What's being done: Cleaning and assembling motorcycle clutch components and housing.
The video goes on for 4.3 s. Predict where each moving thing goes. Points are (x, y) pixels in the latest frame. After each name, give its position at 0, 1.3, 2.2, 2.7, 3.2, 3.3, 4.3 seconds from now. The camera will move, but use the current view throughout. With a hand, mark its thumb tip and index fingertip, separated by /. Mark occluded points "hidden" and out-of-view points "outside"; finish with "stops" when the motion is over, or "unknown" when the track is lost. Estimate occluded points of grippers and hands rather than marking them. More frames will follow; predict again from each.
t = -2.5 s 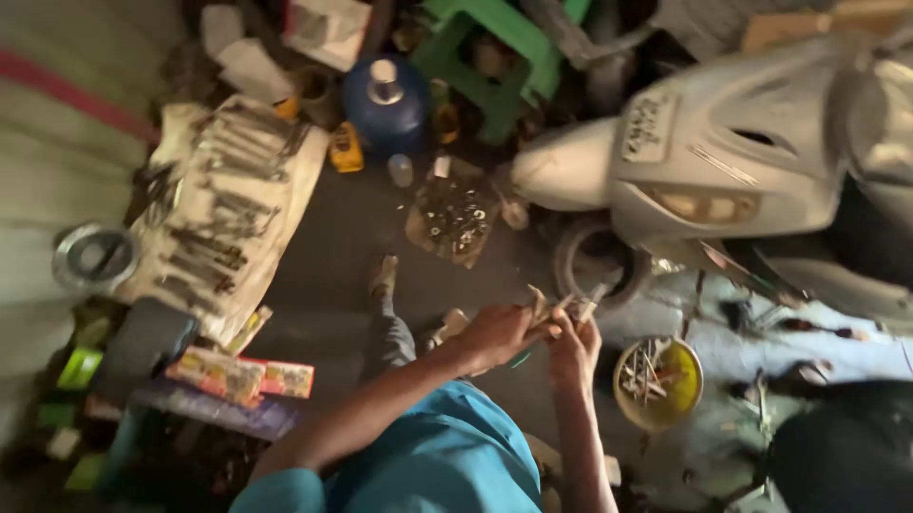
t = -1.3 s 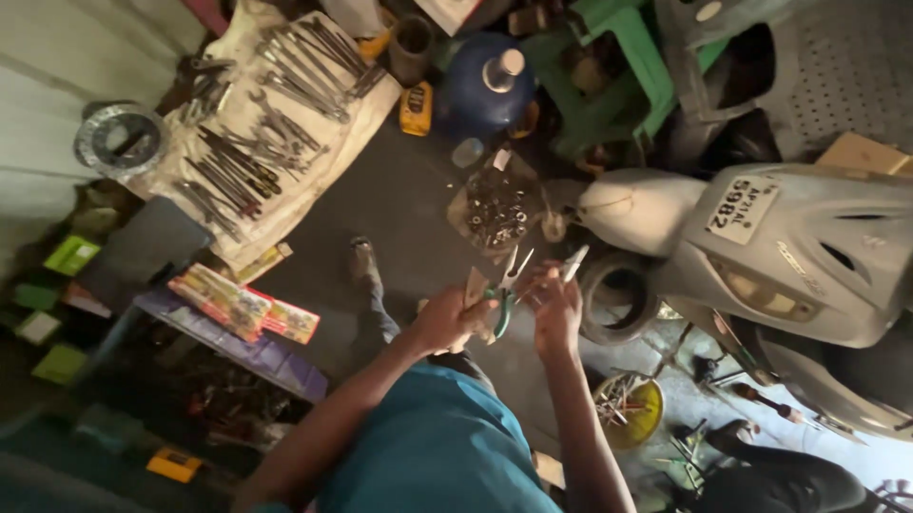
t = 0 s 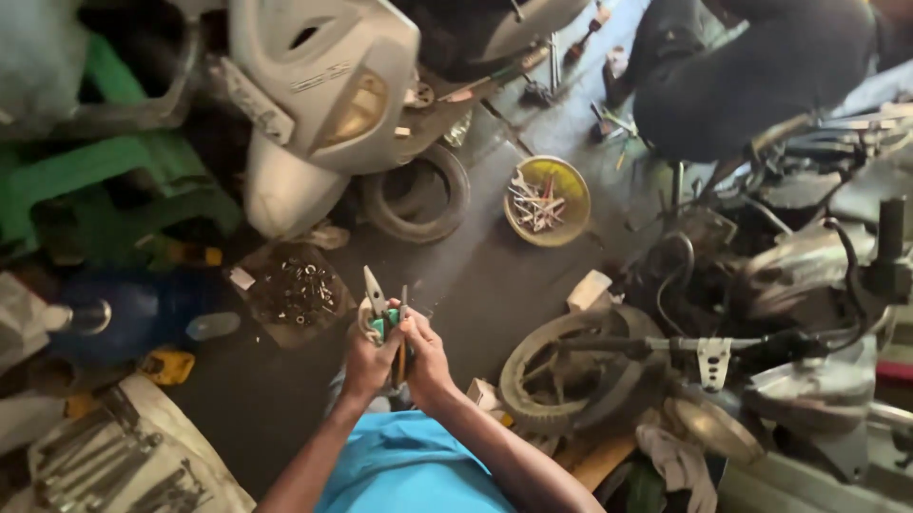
green-handled long-nose pliers: (379, 313) (404, 205) (433, 286) (441, 292) (449, 298) (447, 295) (433, 286)
orange-handled circlip pliers: (402, 325) (421, 206) (445, 280) (454, 285) (462, 289) (459, 286) (444, 278)
left hand: (406, 324)/(395, 311) (428, 204)/(419, 207) (449, 281)/(437, 278) unknown
right hand: (408, 320)/(393, 305) (502, 115)/(494, 123) (421, 101)/(420, 105) (417, 104)/(417, 104) (435, 97)/(435, 94) (436, 98)/(436, 94) (409, 112)/(410, 102)

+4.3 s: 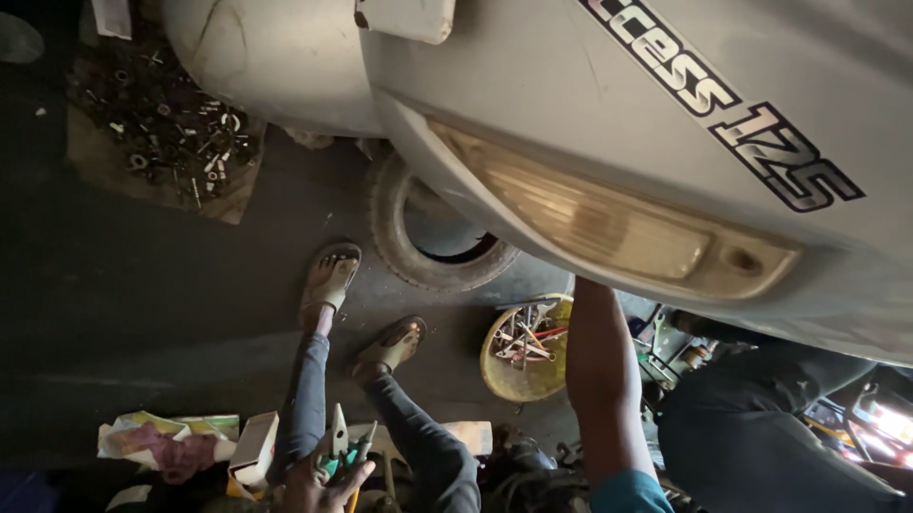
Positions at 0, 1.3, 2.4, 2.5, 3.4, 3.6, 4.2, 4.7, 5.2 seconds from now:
green-handled long-nose pliers: (340, 450) outside outside outside outside outside outside outside outside
orange-handled circlip pliers: (361, 455) outside outside outside outside outside outside outside outside
left hand: (368, 471)/(358, 445) outside outside outside outside outside outside outside outside
right hand: (551, 188)/(566, 175) (522, 491)/(540, 469) outside outside outside outside (591, 491)/(585, 478) (594, 439)/(582, 428) (561, 369)/(559, 363)

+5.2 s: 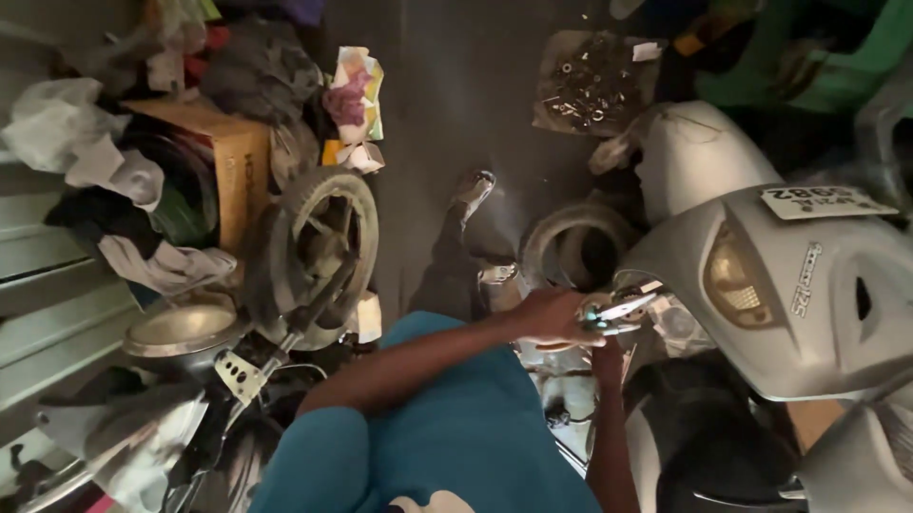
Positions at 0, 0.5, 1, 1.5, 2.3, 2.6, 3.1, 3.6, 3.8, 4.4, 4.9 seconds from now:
green-handled long-nose pliers: (602, 313) (543, 261) (544, 248) (549, 247) (582, 269) (606, 272) (605, 247) (593, 223) (580, 211) (591, 228) (554, 270)
orange-handled circlip pliers: (611, 329) (558, 276) (557, 267) (561, 264) (590, 289) (607, 294) (607, 268) (599, 244) (589, 234) (605, 246) (570, 283)
dirty beige rag: hidden hidden (529, 244) (533, 242) (569, 262) (595, 264) (594, 236) (583, 212) (566, 203) hidden hidden
left hand: (600, 346)/(607, 303) (553, 282)/(549, 267) (558, 279)/(549, 266) (563, 276)/(554, 260) (591, 299)/(591, 280) (606, 304)/(607, 288) (609, 277)/(607, 259) (600, 255)/(593, 240) (590, 243)/(582, 227) (605, 261)/(590, 255) (570, 296)/(566, 274)
right hand: (593, 338)/(593, 336) (547, 342)/(548, 335) (552, 336)/(553, 328) (557, 341)/(559, 332) (558, 366)/(562, 358) (538, 374)/(541, 371) (542, 370)/(544, 365) (552, 363)/(557, 357) (553, 362)/(557, 356) (567, 364)/(569, 355) (573, 350)/(575, 342)

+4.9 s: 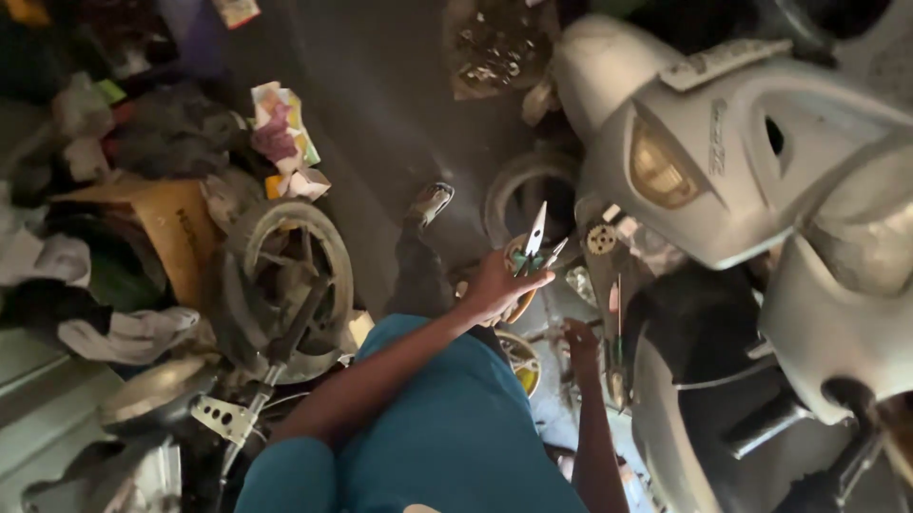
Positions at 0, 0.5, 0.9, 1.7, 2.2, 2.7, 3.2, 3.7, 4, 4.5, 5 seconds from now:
green-handled long-nose pliers: (529, 255) (509, 219) (391, 175) (418, 209) (422, 203) (411, 204) (388, 211) (364, 195) (385, 200) (390, 197) (419, 190)
orange-handled circlip pliers: (548, 264) (527, 231) (411, 188) (438, 211) (441, 207) (429, 208) (409, 215) (387, 199) (409, 203) (415, 203) (441, 195)
dirty beige rag: hidden hidden hidden hidden (411, 209) (398, 215) (382, 237) (364, 259) (386, 263) (393, 266) (415, 248)
left hand: (551, 276)/(542, 256) (526, 244)/(518, 202) (414, 192)/(397, 162) (440, 218)/(422, 200) (446, 217)/(437, 200) (437, 218)/(429, 217) (416, 220)/(403, 212) (394, 204)/(384, 197) (413, 211)/(401, 203) (421, 212)/(410, 202) (446, 204)/(435, 192)
right hand: (568, 327)/(567, 319) (618, 334)/(598, 332) (596, 259)/(594, 253) (451, 234)/(442, 211) (332, 362)/(318, 335) unknown

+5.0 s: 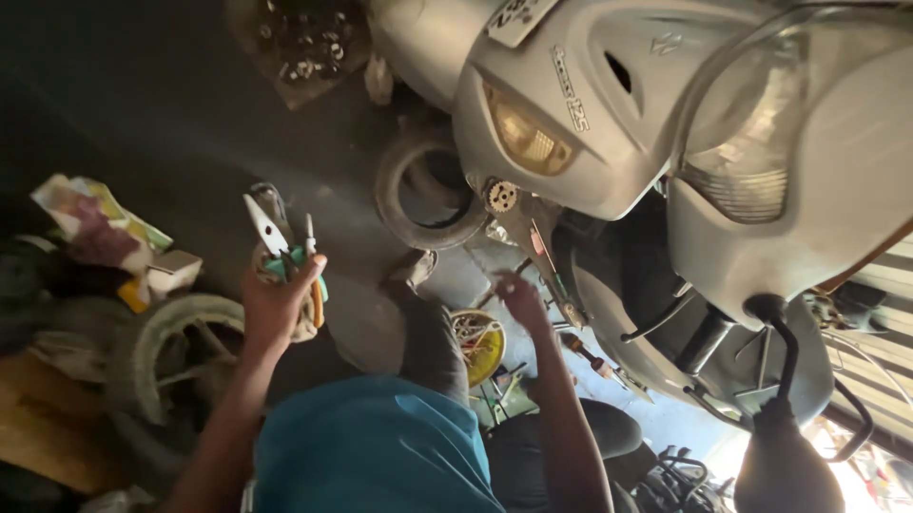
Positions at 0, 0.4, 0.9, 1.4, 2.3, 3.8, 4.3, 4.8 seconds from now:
green-handled long-nose pliers: (282, 256) (347, 238) (352, 244) (345, 248) (346, 234) (370, 146) (381, 97) (384, 79)
orange-handled circlip pliers: (311, 252) (372, 224) (370, 226) (365, 230) (365, 217) (383, 140) (394, 106) (415, 112)
dirty beige rag: (301, 322) (362, 282) (358, 271) (354, 288) (354, 271) (360, 147) (371, 104) (368, 92)
round toothed metal clutch assembly: (501, 197) (501, 197) hidden hidden (474, 176) (414, 148) (408, 132) (408, 132)
left hand: (319, 261)/(304, 250) (378, 234)/(368, 231) (376, 233)/(370, 243) (369, 236)/(361, 244) (369, 223)/(359, 224) (385, 149)/(379, 143) (384, 99)/(385, 98) (385, 82)/(387, 74)
right hand: (494, 290)/(494, 275) (491, 223)/(506, 217) (480, 176)/(497, 173) (500, 188)/(507, 180) (460, 193)/(492, 189) (409, 180)/(414, 140) (388, 111)/(387, 108) (427, 114)/(416, 111)

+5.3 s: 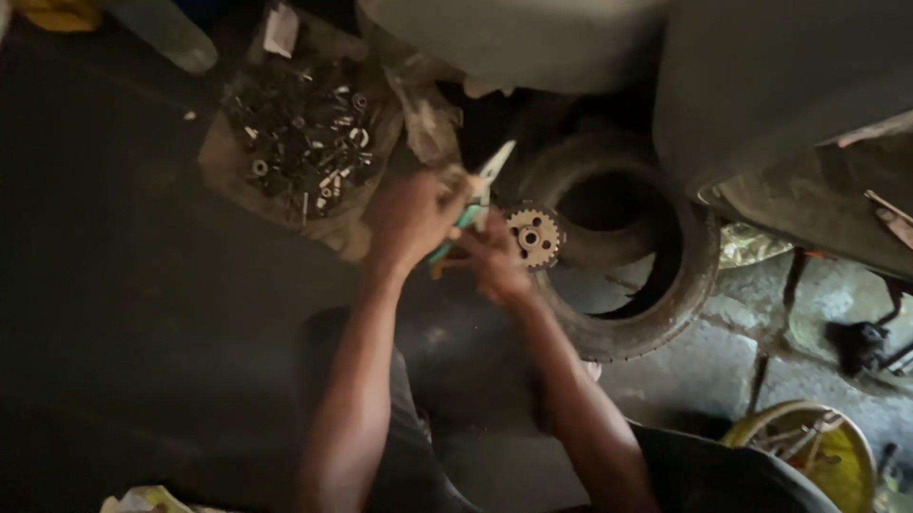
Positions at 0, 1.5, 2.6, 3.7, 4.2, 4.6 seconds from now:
green-handled long-nose pliers: (475, 200) (383, 294) stops
orange-handled circlip pliers: (468, 249) (409, 280) stops
dirty beige rag: (447, 188) (342, 278) stops
round toothed metal clutch assembly: (531, 238) (531, 238) (518, 200) (525, 197) (525, 202) (520, 209)
left hand: (471, 184)/(461, 187) (460, 217)/(437, 200) (474, 187)/(473, 197) (480, 184)/(482, 172) (497, 199)/(501, 169) (494, 195)/(500, 175)
right hand: (449, 231)/(451, 204) (482, 322)/(488, 327) (564, 201)/(545, 199) (595, 186)/(569, 185) (602, 189)/(575, 174) (593, 194)/(571, 174)

